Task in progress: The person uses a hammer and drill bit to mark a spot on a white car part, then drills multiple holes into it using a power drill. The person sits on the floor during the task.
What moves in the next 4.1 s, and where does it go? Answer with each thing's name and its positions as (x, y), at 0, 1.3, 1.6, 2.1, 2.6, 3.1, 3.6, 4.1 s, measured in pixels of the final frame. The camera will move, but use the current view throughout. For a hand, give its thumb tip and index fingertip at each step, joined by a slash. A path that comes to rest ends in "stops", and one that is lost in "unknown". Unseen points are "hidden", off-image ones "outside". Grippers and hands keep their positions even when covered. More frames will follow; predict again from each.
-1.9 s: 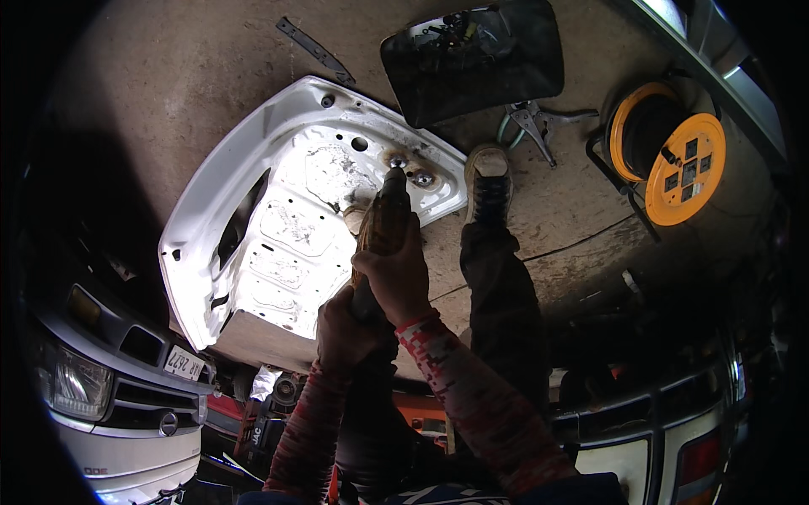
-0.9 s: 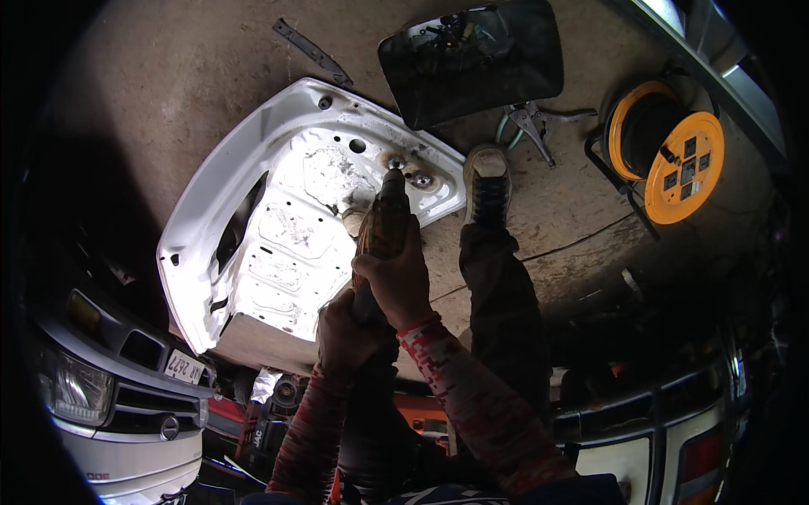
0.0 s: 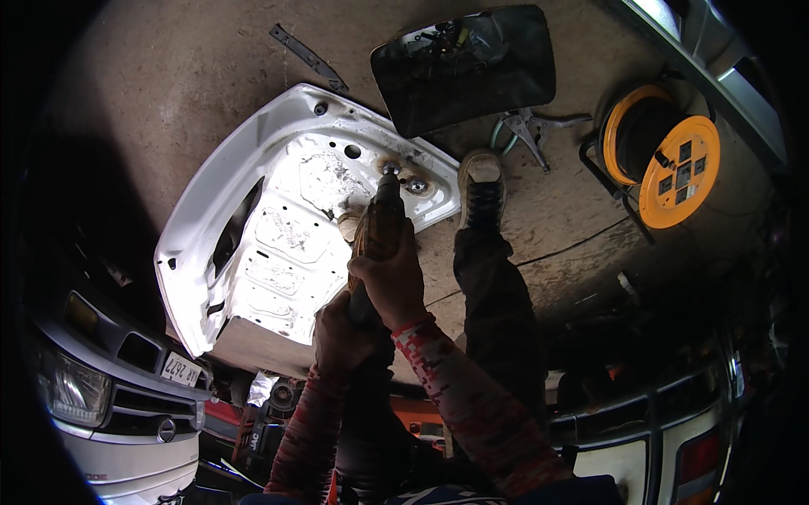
yellow and gray power drill: (380, 232) (343, 270) (333, 292) (357, 279) (363, 232) (362, 234) (346, 250) (397, 306)
left hand: (386, 316)/(361, 311) (313, 337)/(348, 313) (321, 308)/(349, 291) (374, 298)/(359, 278) (376, 249)/(347, 223) (375, 246)/(342, 223) (365, 265)/(338, 249) (396, 330)/(387, 306)
right hand: (354, 264)/(405, 223) (333, 319)/(371, 248) (335, 347)/(355, 276) (377, 396)/(393, 383) (379, 391)/(392, 384) (366, 387)/(377, 382) (352, 370)/(362, 359) (378, 317)/(382, 308)

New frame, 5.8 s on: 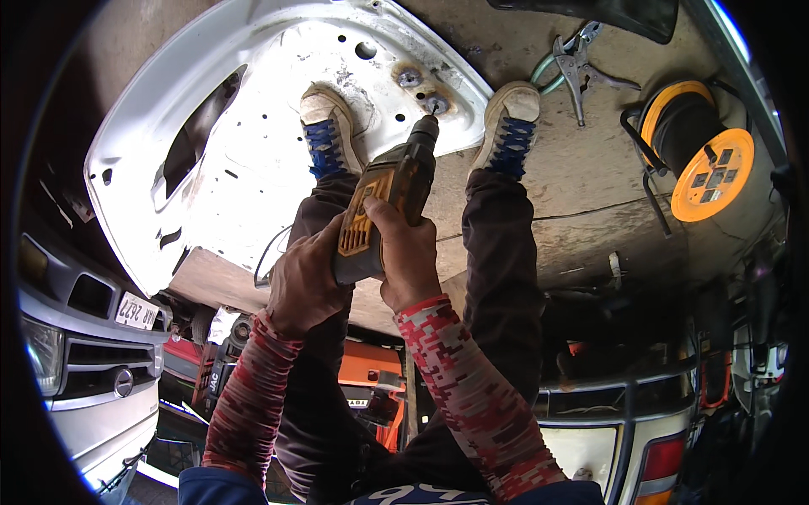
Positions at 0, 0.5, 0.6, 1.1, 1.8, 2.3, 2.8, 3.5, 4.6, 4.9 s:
yellow and gray power drill: (386, 202) (384, 197) (385, 195) (390, 193) (395, 189) (394, 182) (393, 177) (399, 177) stops
left hand: (351, 268)/(351, 210) (349, 263)/(347, 207) (350, 262)/(349, 206) (353, 257)/(342, 221) (355, 260)/(341, 240) (350, 256)/(341, 236) (350, 250)/(341, 225) (357, 250)/(343, 238) (364, 254)/(352, 243) (365, 255)/(353, 245)
right hand: (369, 200)/(382, 208) (367, 198)/(380, 204) (368, 196)/(379, 203) (376, 192)/(381, 194) (384, 183)/(379, 180) (384, 173)/(382, 164) (380, 169)/(390, 166) (388, 166)/(385, 162) (394, 175)/(389, 166) (395, 174)/(391, 166)

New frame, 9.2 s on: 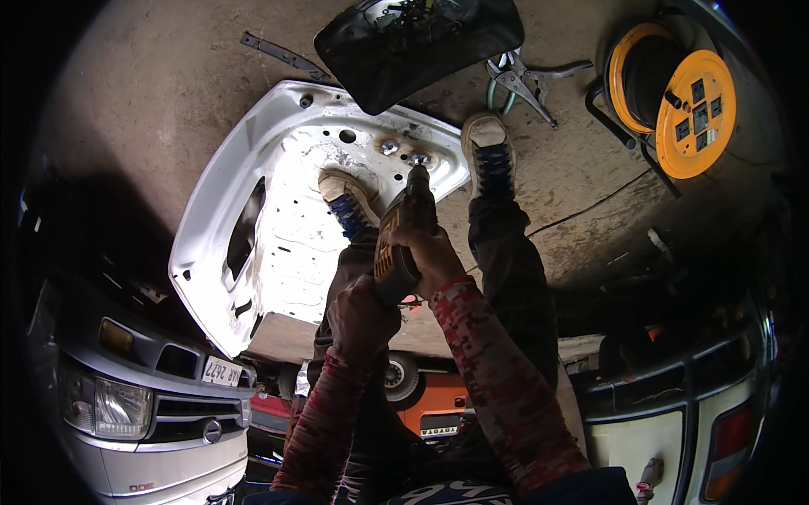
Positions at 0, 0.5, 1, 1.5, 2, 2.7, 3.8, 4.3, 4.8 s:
yellow and gray power drill: (403, 232) (407, 233) (408, 232) (408, 231) (407, 229) (409, 229) (389, 271) (388, 278) (410, 309)
left hand: (389, 301)/(379, 290) (393, 297)/(383, 295) (393, 297)/(383, 295) (390, 297)/(381, 295) (391, 294)/(382, 292) (396, 295)/(385, 293) (389, 348)/(368, 327) (362, 332)/(383, 310) (399, 366)/(406, 330)
right hand: (386, 234)/(403, 224) (392, 232)/(394, 226) (394, 230)/(395, 226) (393, 231)/(396, 225) (395, 229)/(394, 224) (400, 232)/(397, 229) (375, 280)/(376, 261) (376, 328)/(388, 274) (400, 344)/(407, 310)

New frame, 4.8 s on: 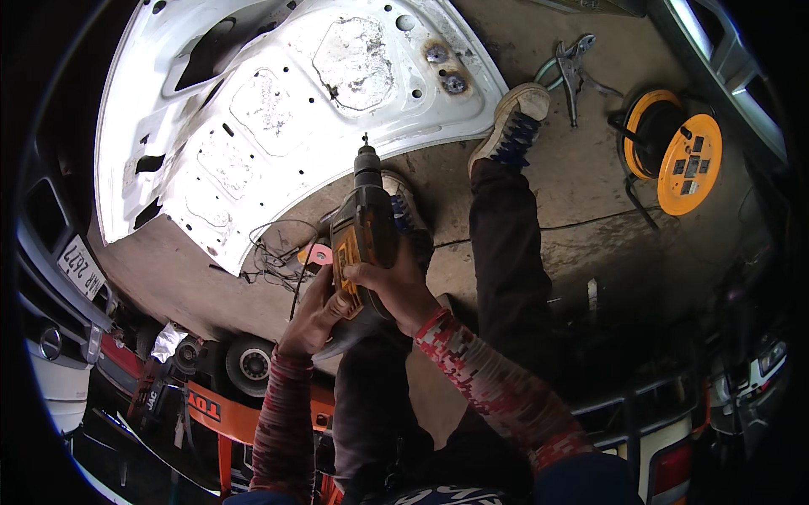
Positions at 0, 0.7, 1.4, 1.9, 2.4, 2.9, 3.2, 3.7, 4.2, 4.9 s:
yellow and gray power drill: (360, 242) (335, 197) (331, 180) (337, 189) stops
left hand: (346, 294)/(350, 263) (337, 175)/(312, 191) (364, 156)/(336, 148) (335, 328)/(337, 330) (309, 355)/(315, 340) (254, 354)/(261, 346) (250, 339)/(252, 330) (220, 319)/(225, 308) (224, 289)/(230, 277) (203, 306)/(211, 285)
right hand: (349, 268)/(366, 231) (378, 285)/(391, 243) (383, 260)/(394, 221) (470, 366)/(489, 335) (496, 415)/(515, 380) (575, 394)/(586, 367) (516, 382)/(518, 369) (532, 386)/(525, 373) (539, 405)/(539, 385) (519, 402)/(529, 388)

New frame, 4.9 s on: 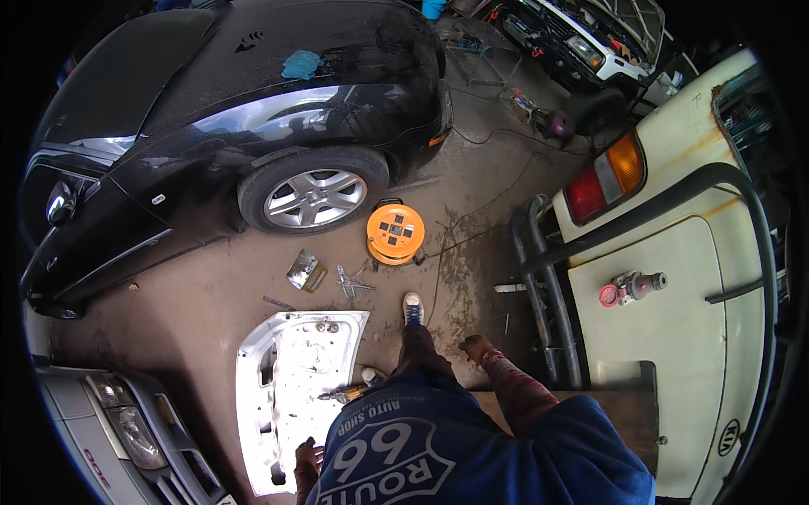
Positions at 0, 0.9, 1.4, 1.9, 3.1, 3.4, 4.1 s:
left hand: (312, 436)/(315, 438) (359, 308)/(356, 317) (348, 359)/(352, 370) (347, 386)/(359, 395) (415, 391)/(419, 392) (417, 408)/(415, 406) (406, 438)/(414, 437)
right hand: (458, 354)/(460, 347) (481, 258)/(480, 266) (476, 262)/(472, 269) (441, 276)/(439, 276) (392, 238)/(395, 237) (397, 268)/(402, 267) (407, 297)/(409, 292)

